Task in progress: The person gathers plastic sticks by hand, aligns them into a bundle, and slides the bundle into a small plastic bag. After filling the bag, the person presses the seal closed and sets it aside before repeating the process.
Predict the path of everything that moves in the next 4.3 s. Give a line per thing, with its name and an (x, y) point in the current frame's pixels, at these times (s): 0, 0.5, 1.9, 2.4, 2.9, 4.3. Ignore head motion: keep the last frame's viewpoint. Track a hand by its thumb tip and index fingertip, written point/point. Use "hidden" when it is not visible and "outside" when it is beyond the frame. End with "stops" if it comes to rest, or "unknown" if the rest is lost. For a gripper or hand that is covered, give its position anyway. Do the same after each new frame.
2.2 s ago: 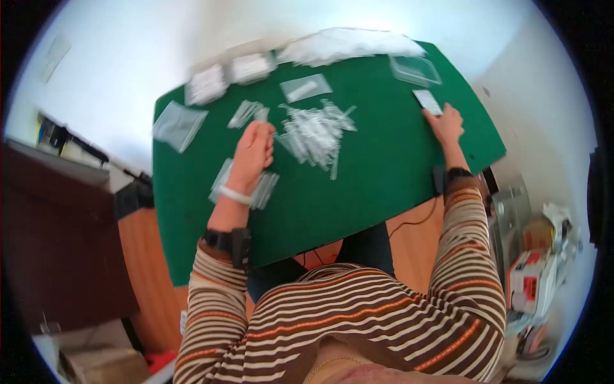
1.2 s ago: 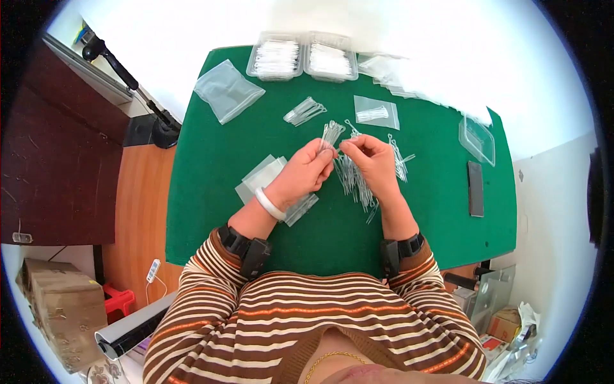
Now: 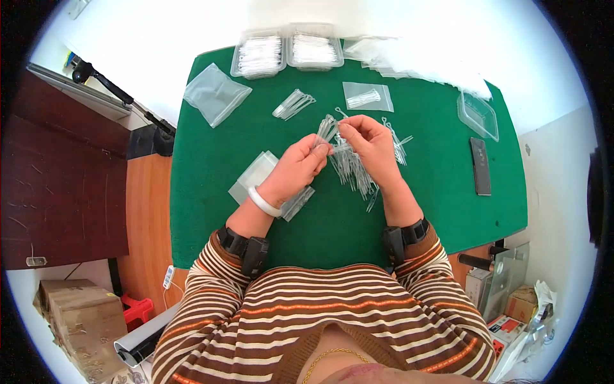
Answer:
small bundle of clear plastic sticks: (327, 132) (328, 133) (334, 142) (339, 151) (339, 152) (335, 138)
left hand: (328, 146)/(332, 153) (328, 146)/(331, 154) (328, 146)/(332, 158) (332, 152)/(333, 164) (333, 151)/(334, 162) (339, 160)/(341, 158)
right hand: (343, 127)/(340, 126) (346, 128)/(344, 129) (345, 128)/(343, 129) (345, 131)/(344, 131) (342, 133)/(341, 134) (330, 149)/(324, 139)

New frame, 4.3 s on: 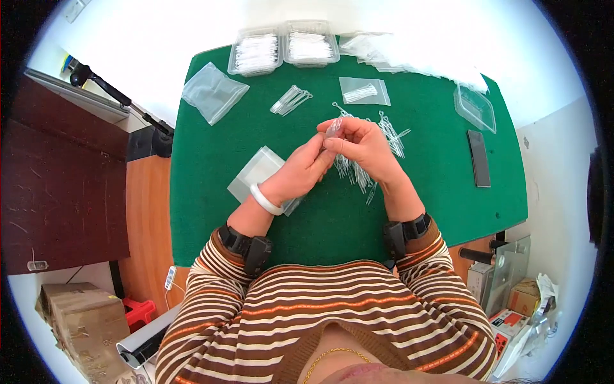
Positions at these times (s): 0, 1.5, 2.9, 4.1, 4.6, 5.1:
small bundle of clear plastic sticks: (333, 132) (414, 103) (420, 116) stops
single clear plastic stick: hidden hidden (404, 125) (401, 181) hidden hidden
left hand: (337, 153)/(339, 152) (315, 135)/(314, 127) (326, 144)/(331, 142) stops
right hand: (327, 142)/(322, 133) (412, 102)/(418, 101) (411, 133)/(410, 130) (407, 194)/(413, 194) (379, 183)/(383, 180) (372, 185)/(380, 185)

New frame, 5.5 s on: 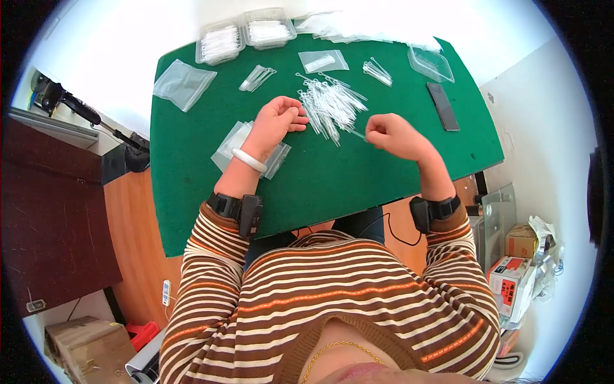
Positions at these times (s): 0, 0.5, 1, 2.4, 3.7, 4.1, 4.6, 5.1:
large bunch of clear plastic sticks: (330, 106) (330, 106) (330, 106) (330, 106) (330, 106) (324, 103) (321, 101) (325, 91)
single clear plastic stick: (356, 133) (376, 92) hidden hidden hidden hidden hidden hidden
left hand: (295, 108)/(300, 106) (297, 110)/(301, 107) (298, 110)/(301, 106) (298, 96)/(299, 93) (308, 122)/(309, 115) (314, 127)/(322, 119) (301, 119)/(305, 115) (315, 109)/(317, 115)
right hand: (371, 134)/(374, 138) (392, 89)/(397, 88) (348, 79)/(348, 75) (330, 90)/(337, 90) (344, 80)/(351, 82) (315, 110)/(341, 99) (316, 114)/(336, 93) (328, 105)/(336, 96)

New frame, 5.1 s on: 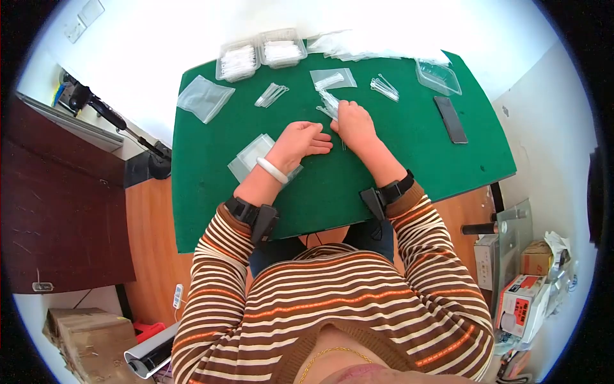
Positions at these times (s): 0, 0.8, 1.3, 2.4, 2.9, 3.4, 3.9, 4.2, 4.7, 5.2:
large bunch of clear plastic sticks: (332, 107) (348, 84) (345, 102) (349, 102) (343, 105) (344, 108) (340, 106) (334, 105) (324, 109) (335, 114)
left hand: (321, 123)/(324, 130) (341, 96)/(342, 98) (341, 118)/(319, 93) (342, 126)/(330, 96) (339, 128)/(334, 112) (341, 131)/(335, 109) (341, 128)/(335, 111) (339, 129)/(333, 113) (324, 112)/(323, 105) (333, 120)/(330, 108)
right hand: (336, 120)/(344, 112) (324, 109)/(328, 96) (327, 126)/(326, 103) (332, 117)/(331, 102) (362, 88)/(358, 86) (342, 110)/(336, 99) (323, 120)/(321, 92) (357, 91)/(350, 86) (334, 105)/(325, 92) (328, 116)/(316, 101)

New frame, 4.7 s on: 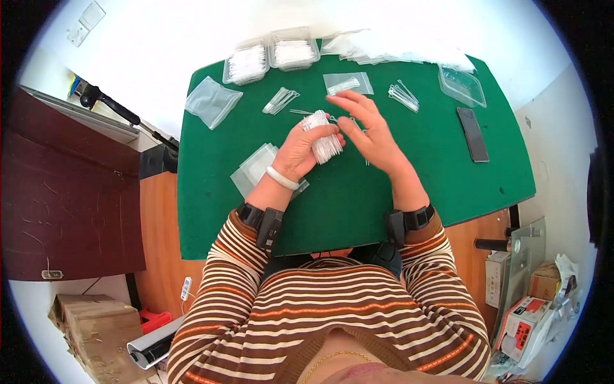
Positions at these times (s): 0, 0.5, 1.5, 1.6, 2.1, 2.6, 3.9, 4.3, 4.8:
large bunch of clear plastic sticks: (322, 136) (330, 146) (318, 124) (305, 117) (275, 116) (305, 117) (312, 127) stops
left hand: (332, 126)/(333, 117) (342, 135)/(340, 121) (334, 131)/(328, 122) (321, 122)/(314, 116) (292, 110)/(284, 109) (313, 119)/(304, 111) (329, 124)/(322, 117) stops
right hand: (343, 120)/(333, 105) (335, 132)/(323, 115) (338, 117)/(339, 113) (335, 110)/(336, 107) (326, 110)/(330, 111) (326, 119)/(332, 119) (351, 131)/(358, 128) (344, 129)/(352, 127) (352, 132)/(360, 131)

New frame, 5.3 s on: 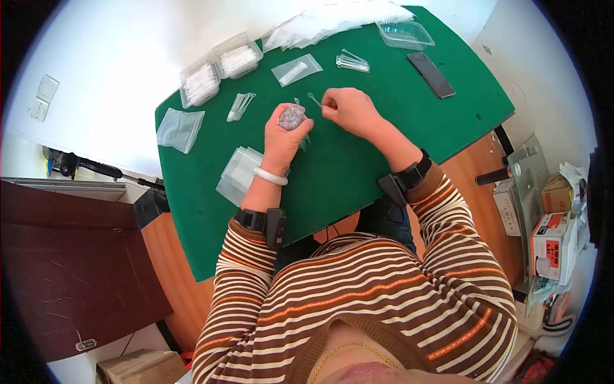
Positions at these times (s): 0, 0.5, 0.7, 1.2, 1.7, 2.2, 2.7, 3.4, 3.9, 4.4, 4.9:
large bunch of clear plastic sticks: (293, 119) (292, 116) (287, 111) (263, 120) (274, 113) (288, 98) (291, 97) (290, 99) (294, 97) (302, 92) (304, 97)
a few clear plastic sticks: hidden hidden hidden hidden hidden hidden hidden (273, 104) (272, 110) (276, 114) (284, 118)
left hand: (309, 121)/(298, 106) (311, 119)/(297, 103) (307, 115)/(295, 100) (269, 107)/(267, 102) (286, 107)/(283, 100) (291, 106)/(294, 99) (278, 104)/(283, 97) (274, 104)/(277, 104) (263, 104)/(264, 106) (263, 107)/(264, 110) (275, 109)/(274, 112)
right hand: (327, 112)/(332, 108) (310, 104)/(303, 95) (280, 109)/(273, 86) (279, 117)/(276, 90) (277, 134)/(274, 111) (285, 110)/(284, 114) (288, 112)/(285, 113) (288, 115)/(287, 114) (292, 113)/(291, 109) (307, 106)/(311, 97) (313, 108)/(319, 91)

